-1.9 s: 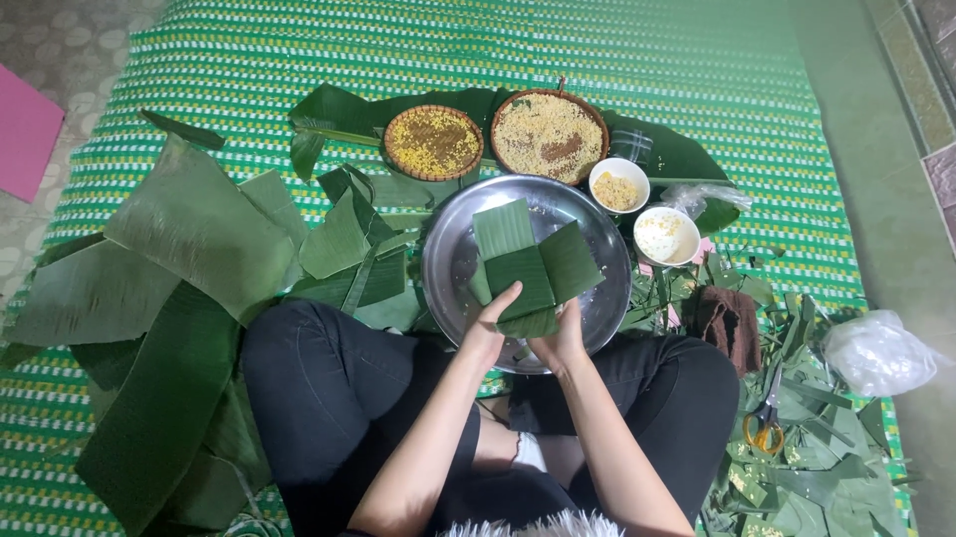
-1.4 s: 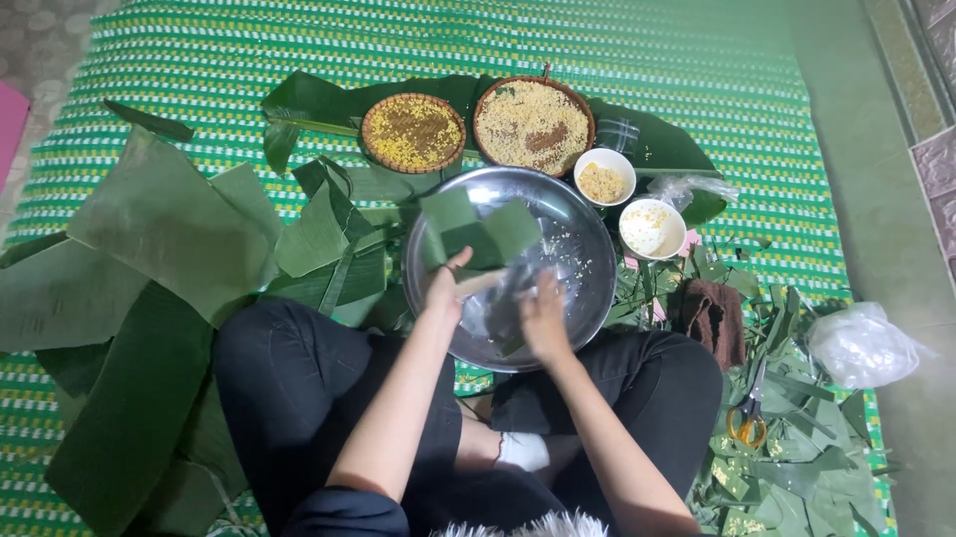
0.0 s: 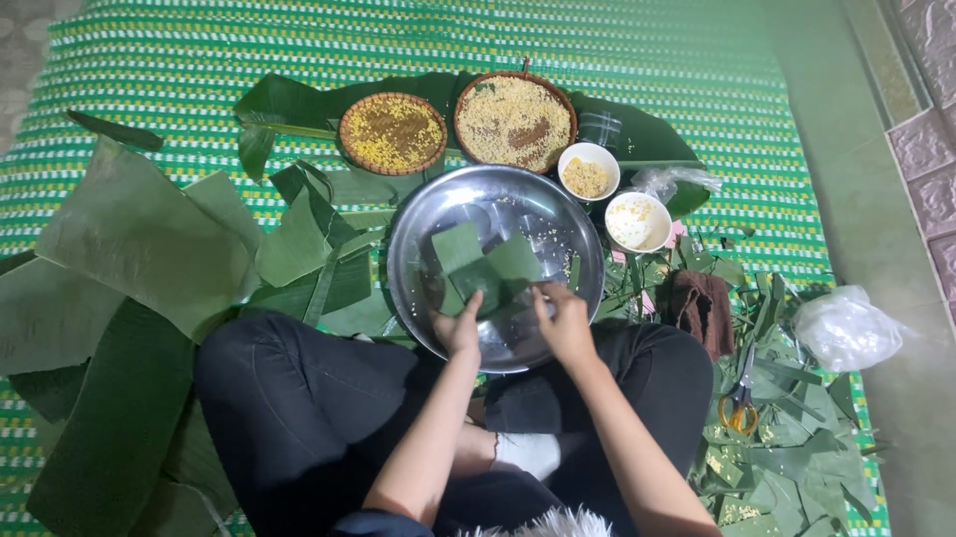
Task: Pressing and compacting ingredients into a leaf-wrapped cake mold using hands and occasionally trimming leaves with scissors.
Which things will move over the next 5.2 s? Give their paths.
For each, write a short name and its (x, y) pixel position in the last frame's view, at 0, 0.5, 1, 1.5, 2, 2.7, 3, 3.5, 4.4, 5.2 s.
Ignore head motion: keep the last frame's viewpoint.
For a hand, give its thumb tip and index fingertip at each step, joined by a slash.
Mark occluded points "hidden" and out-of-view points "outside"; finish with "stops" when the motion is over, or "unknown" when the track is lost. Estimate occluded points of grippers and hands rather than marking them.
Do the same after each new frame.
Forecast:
square cake mold lined with banana leaves: (478, 283) (488, 287) (483, 285) (485, 283) (487, 275) (494, 276) stops
left hand: (483, 294)/(448, 301) (467, 294)/(449, 298) (460, 294)/(452, 303) (450, 289)/(456, 304) (458, 304)/(424, 279) (482, 328)/(490, 292) (491, 327)/(497, 297) (499, 320)/(497, 313) stops
right hand: (532, 293)/(531, 296) (465, 307)/(473, 266) (453, 279)/(460, 238) (456, 274)/(459, 239) (502, 330)/(489, 272) (517, 306)/(526, 310) (523, 306)/(530, 311) (522, 309)/(529, 312) (513, 319)/(517, 317) (519, 312)/(524, 317)

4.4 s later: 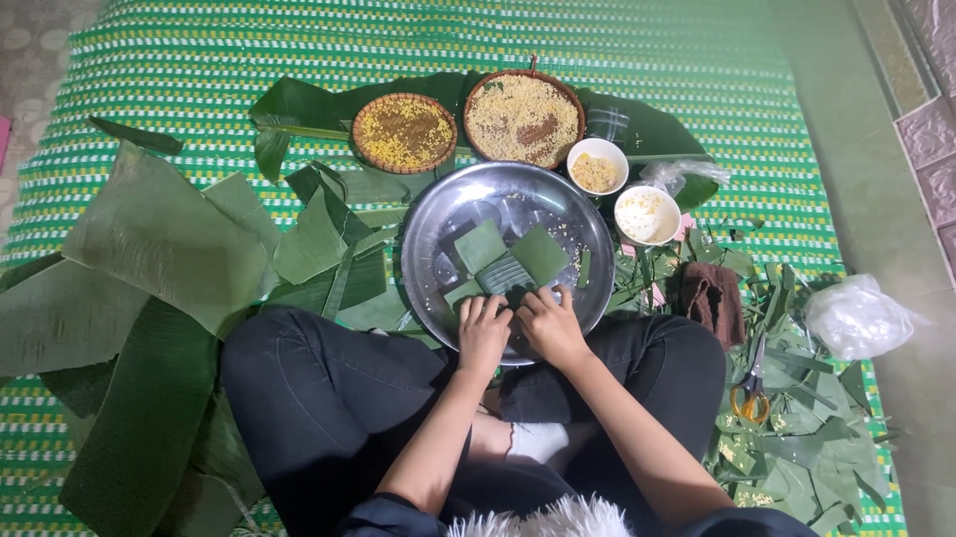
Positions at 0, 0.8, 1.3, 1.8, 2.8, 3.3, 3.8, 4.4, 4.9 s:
left hand: (505, 323)/(507, 320) (508, 319)/(510, 321) (513, 318)/(511, 319) (515, 319)/(513, 315) (517, 324)/(516, 307) (500, 314)/(502, 296) (533, 345)/(521, 300) (531, 331)/(526, 306) (525, 331)/(523, 301)
right hand: (523, 321)/(528, 319) (529, 314)/(534, 318) (532, 315)/(541, 320) (535, 317)/(547, 320) (513, 293)/(518, 283) (515, 286)/(523, 278) (518, 280)/(532, 265) (519, 284)/(543, 267) (542, 273)/(547, 265)

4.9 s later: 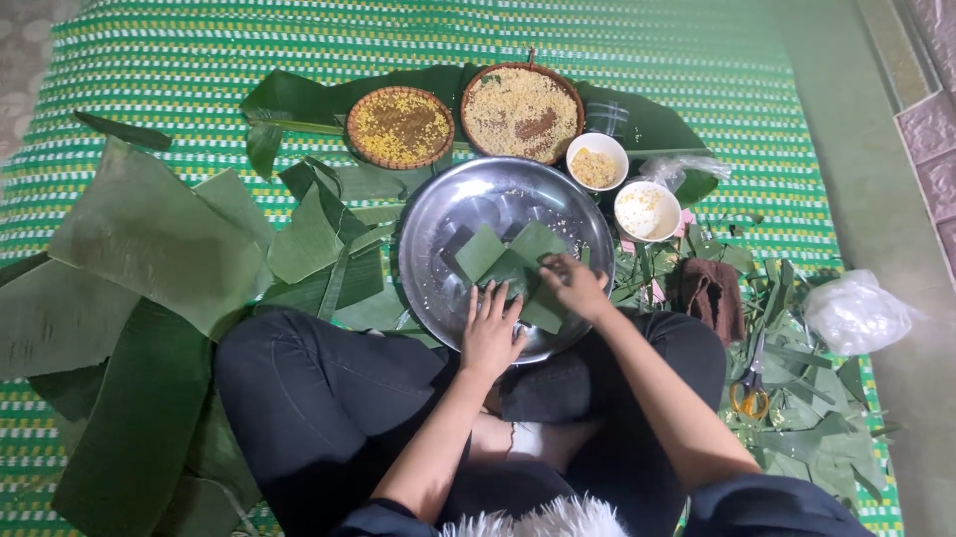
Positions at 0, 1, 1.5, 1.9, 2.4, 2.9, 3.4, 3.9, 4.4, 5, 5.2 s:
left hand: (522, 329)/(520, 300) (510, 314)/(510, 295) (515, 306)/(513, 298) (515, 305)/(510, 307) (513, 308)/(510, 309) (512, 317)/(512, 313) (511, 315)/(513, 316) stops
right hand: (539, 271)/(544, 263) (537, 300)/(545, 307) (541, 301)/(549, 305) (547, 293)/(554, 297) (525, 312)/(529, 314) (526, 316)/(532, 320) (530, 317)/(536, 323) (529, 318)/(537, 323) (541, 312)/(544, 315) (548, 312)/(556, 318) (550, 309)/(556, 316)

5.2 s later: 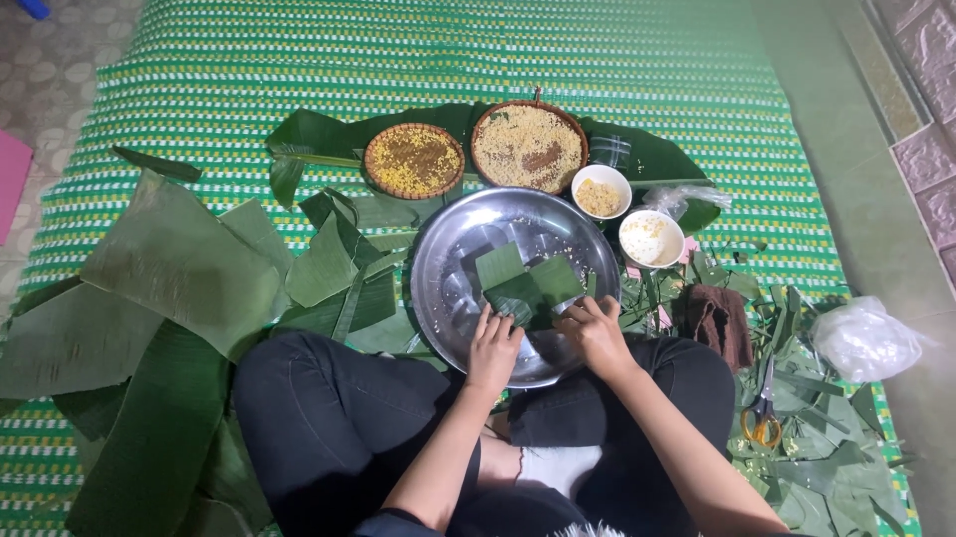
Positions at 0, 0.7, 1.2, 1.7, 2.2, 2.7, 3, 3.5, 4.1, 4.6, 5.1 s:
left hand: (518, 329)/(515, 333) (523, 333)/(513, 324) (518, 336)/(523, 324) (508, 334)/(507, 322) (519, 329)/(516, 305) (526, 331)/(525, 301) (521, 330)/(518, 301) (513, 327)/(514, 315) (519, 331)/(518, 311) (521, 331)/(520, 311) (523, 337)/(527, 314)
right hand: (559, 325)/(564, 332) (531, 299)/(544, 292) (529, 300)/(531, 292) (532, 308)/(540, 304) (532, 318)/(545, 315) (540, 313)/(560, 307) (533, 311)/(548, 307) (523, 309)/(543, 299) (559, 337)/(551, 330) (547, 323)/(550, 327) (547, 323)/(556, 323)

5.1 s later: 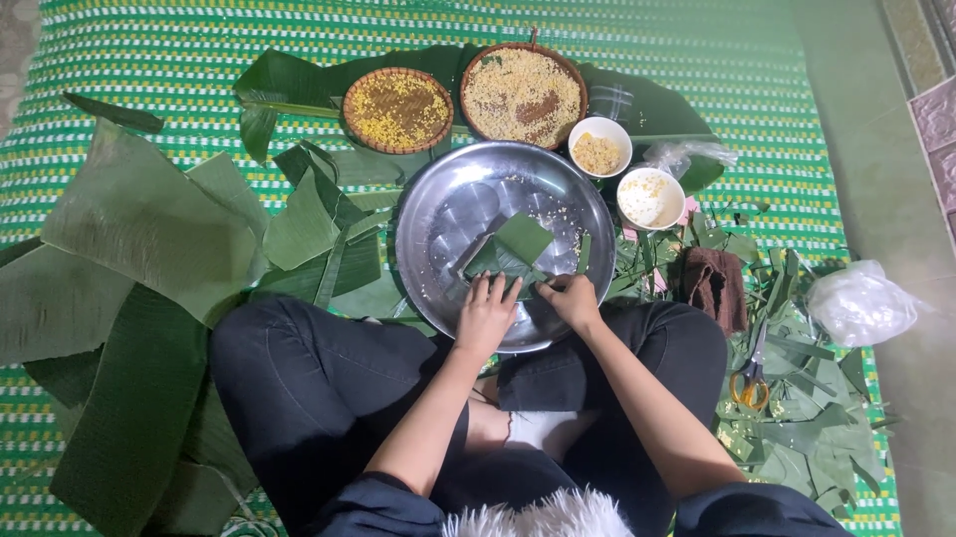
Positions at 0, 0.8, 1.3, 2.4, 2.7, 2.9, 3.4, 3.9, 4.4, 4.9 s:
left hand: (514, 303)/(519, 280) (510, 296)/(518, 284) (511, 303)/(517, 284) (511, 298)/(517, 281) (512, 298)/(518, 281) (512, 298)/(518, 281) (508, 300)/(513, 283) (510, 301)/(513, 275) (514, 297)/(494, 266) (519, 309)/(496, 262)
right hand: (539, 290)/(548, 289) (527, 310)/(530, 295) (527, 292)/(530, 294) (540, 281)/(549, 293) (540, 282)/(549, 292) (540, 284)/(552, 290) (517, 291)/(521, 297) (539, 291)/(541, 292) (506, 269)/(508, 258) (503, 270)/(505, 261)

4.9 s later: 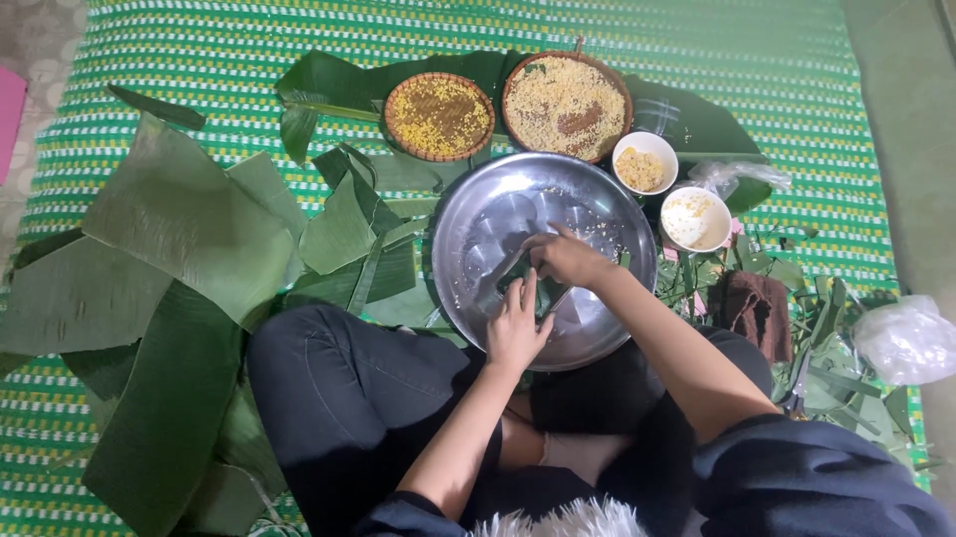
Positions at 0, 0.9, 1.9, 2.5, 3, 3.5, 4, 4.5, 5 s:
square cake mold lined with banana leaves: (530, 279) (517, 297) (525, 289) (530, 289) stops
left hand: (552, 320)/(532, 273) (521, 338)/(518, 289) (528, 307)/(532, 281) (532, 305)/(534, 291) (533, 303)/(530, 304) (545, 317)/(543, 303) (549, 309)/(543, 315) stops
right hand: (537, 281)/(540, 272) (529, 302)/(543, 297) (543, 279)/(555, 277) (592, 290)/(574, 269) (556, 313)/(567, 308) (560, 304)/(567, 306) (570, 297)/(579, 289) (556, 318)/(563, 318) (564, 306)/(572, 315)

